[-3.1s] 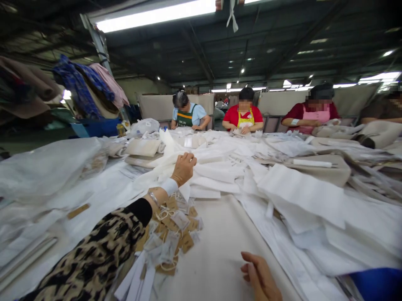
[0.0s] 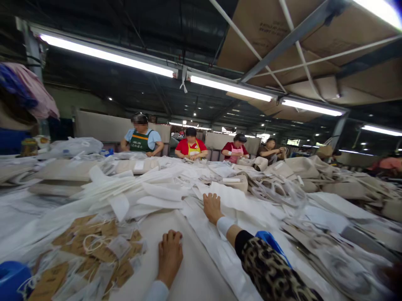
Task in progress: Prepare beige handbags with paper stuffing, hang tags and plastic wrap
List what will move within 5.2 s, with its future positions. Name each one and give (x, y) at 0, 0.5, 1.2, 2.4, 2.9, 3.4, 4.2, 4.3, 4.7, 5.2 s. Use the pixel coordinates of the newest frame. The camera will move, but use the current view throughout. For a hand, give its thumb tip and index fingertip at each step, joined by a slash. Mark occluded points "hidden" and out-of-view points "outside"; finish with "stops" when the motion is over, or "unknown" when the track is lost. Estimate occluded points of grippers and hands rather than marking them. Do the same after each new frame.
stack of white foam sheets: (229, 199) (229, 202) (229, 206) (239, 203) (225, 177) (237, 185) (260, 201) (259, 201) (262, 204) (256, 203)
right hand: (209, 202)/(206, 198) (210, 203)/(215, 193) (237, 203)/(238, 196) (212, 190)/(211, 188) (237, 169)/(238, 167) unknown

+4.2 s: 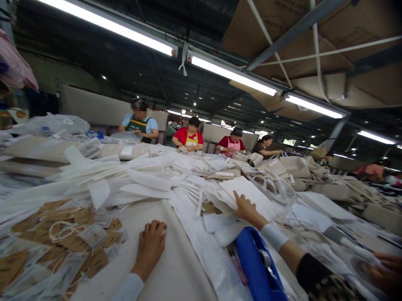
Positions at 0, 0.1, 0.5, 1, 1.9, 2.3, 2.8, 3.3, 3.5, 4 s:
stack of white foam sheets: (249, 196) (249, 197) (252, 199) (245, 198) (234, 196) (261, 202) stops
left hand: (161, 234)/(166, 229) (161, 234)/(166, 229) (161, 234)/(166, 229) (161, 233)/(166, 229) (163, 229)/(165, 225) (162, 232)/(165, 228) (159, 283)/(167, 271) (155, 283)/(167, 270) (155, 282)/(167, 269) (156, 279)/(167, 263)
right hand: (237, 213)/(233, 193) (237, 214)/(233, 194) (237, 212)/(237, 196) (246, 202)/(242, 186) (241, 206)/(237, 188) (197, 266)/(195, 234) outside (198, 260)/(190, 252) (179, 228)/(170, 221) (181, 207)/(179, 200)

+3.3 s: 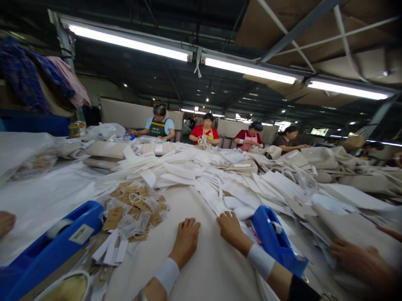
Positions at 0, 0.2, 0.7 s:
right hand: (223, 223)/(216, 219) (206, 203)/(199, 198) (205, 191)/(203, 186)

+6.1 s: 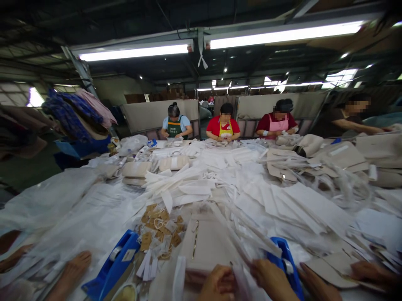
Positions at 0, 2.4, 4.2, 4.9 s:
beige handbag with plastic-wrapped strap: (209, 247) hidden (209, 250) (197, 253)
white foam sheet: hidden (196, 233) (209, 228) (191, 236)
right hand: (252, 272)/(252, 278) (235, 264)/(215, 245) (242, 238)/(244, 243) (198, 220)/(194, 217)

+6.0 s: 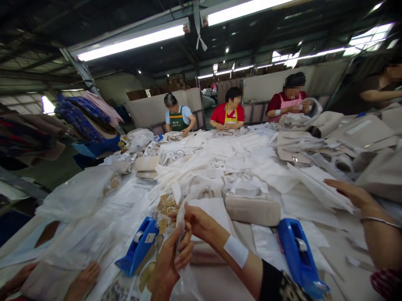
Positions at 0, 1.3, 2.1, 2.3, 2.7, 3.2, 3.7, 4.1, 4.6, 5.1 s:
beige handbag with plastic-wrapped strap: (209, 238) (204, 242) (208, 233) (208, 234) (205, 231) (211, 229) (208, 238) (210, 239) (208, 244) (210, 247)
left hand: (184, 224)/(190, 228) (192, 229)/(195, 233) (191, 241)/(195, 246) (189, 251)/(193, 256) (186, 227)/(188, 230) (191, 198)/(194, 197) (196, 200)/(202, 202) (201, 203)/(205, 204) (204, 205)/(207, 205) (206, 201)/(205, 198)
right hand: (185, 204)/(178, 212) (186, 192)/(183, 193) unknown

